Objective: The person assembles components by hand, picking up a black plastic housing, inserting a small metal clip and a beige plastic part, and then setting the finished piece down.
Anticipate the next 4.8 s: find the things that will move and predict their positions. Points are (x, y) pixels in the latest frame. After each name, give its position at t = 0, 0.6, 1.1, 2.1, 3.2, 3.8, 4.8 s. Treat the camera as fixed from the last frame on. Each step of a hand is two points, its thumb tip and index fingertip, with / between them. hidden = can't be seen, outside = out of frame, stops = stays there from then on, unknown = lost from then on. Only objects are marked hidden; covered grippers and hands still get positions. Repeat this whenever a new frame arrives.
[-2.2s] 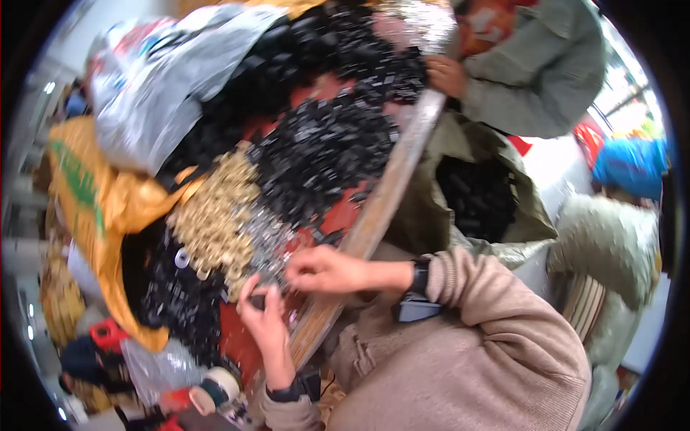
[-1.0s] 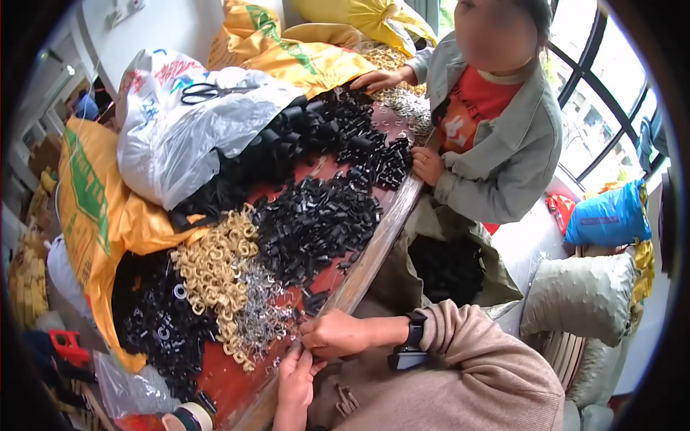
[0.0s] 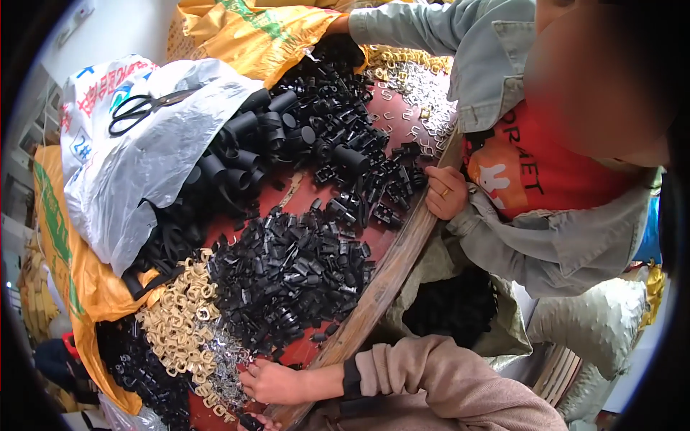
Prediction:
black plastic housing: (250, 421) (245, 415) (249, 413) (262, 415) (256, 412) (253, 413) (272, 422)
small metal clip: hidden hidden (238, 373) (263, 402) (246, 397) hidden (275, 409)
left hand: (257, 425)/(254, 414) (239, 422)/(248, 410) (243, 421)/(251, 402) (255, 426)/(261, 400) (253, 423)/(258, 400) (248, 421)/(250, 397) outside/(272, 409)
right hand: (255, 392)/(255, 386) (262, 391)/(261, 385) (251, 370)/(242, 367) (261, 399)/(261, 403) (255, 400)/(256, 404) outside/(200, 391) (296, 418)/(292, 414)

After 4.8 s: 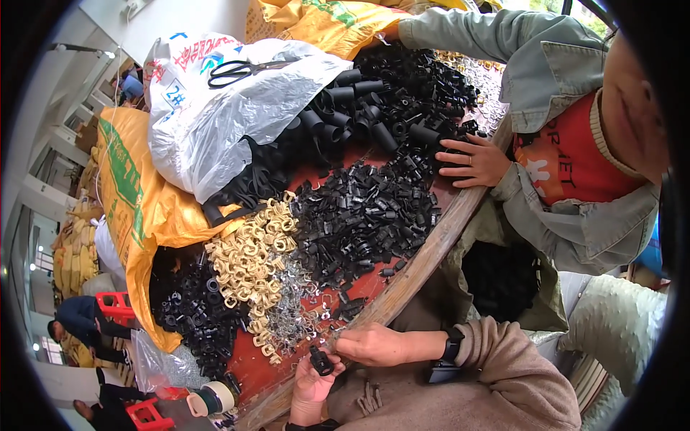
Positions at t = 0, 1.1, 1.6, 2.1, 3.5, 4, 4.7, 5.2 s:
black plastic housing: (320, 362) (343, 327) (344, 330) (344, 333) (311, 339) (314, 335) (321, 341) (334, 344)
small metal clip: (330, 344) (347, 328) hidden hidden hidden hidden hidden hidden
beige plastic ring part: hidden hidden hidden hidden (298, 246) (333, 331) (337, 335) (340, 344)
left hand: (311, 373)/(323, 350) (338, 342)/(347, 328) (340, 341)/(349, 329) (338, 342)/(347, 331) (309, 349)/(314, 339) (306, 346)/(319, 331) (313, 351)/(323, 337) (323, 354)/(333, 341)
right hand: (348, 356)/(346, 349) (354, 333)/(359, 330) (358, 339)/(356, 335) (357, 335)/(364, 329) (302, 248)/(304, 240) (330, 325)/(333, 331) (341, 347)/(325, 322) (349, 347)/(330, 325)

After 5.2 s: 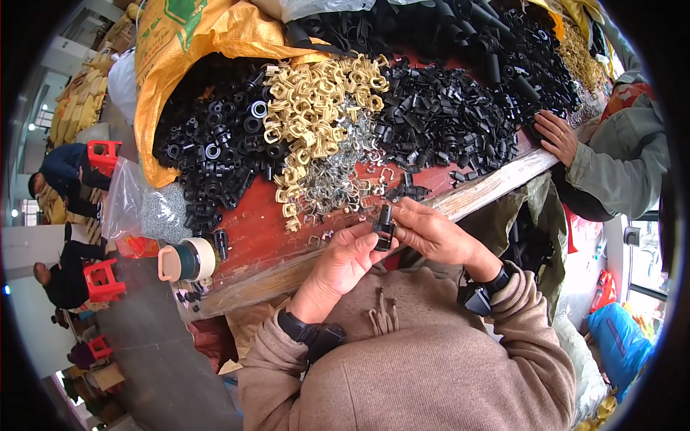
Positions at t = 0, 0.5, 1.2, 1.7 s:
black plastic housing: (384, 228) (386, 251) (389, 259) (361, 228)
beige plastic ring part: (391, 230) (393, 242) (386, 264) (361, 235)
left hand: (370, 235)/(386, 223) (374, 237)/(388, 244) (378, 265)/(391, 263) (354, 235)/(364, 227)
right hand: (397, 238)/(384, 204) (412, 245)/(389, 214) (425, 250)/(411, 217) (420, 186)/(422, 179)

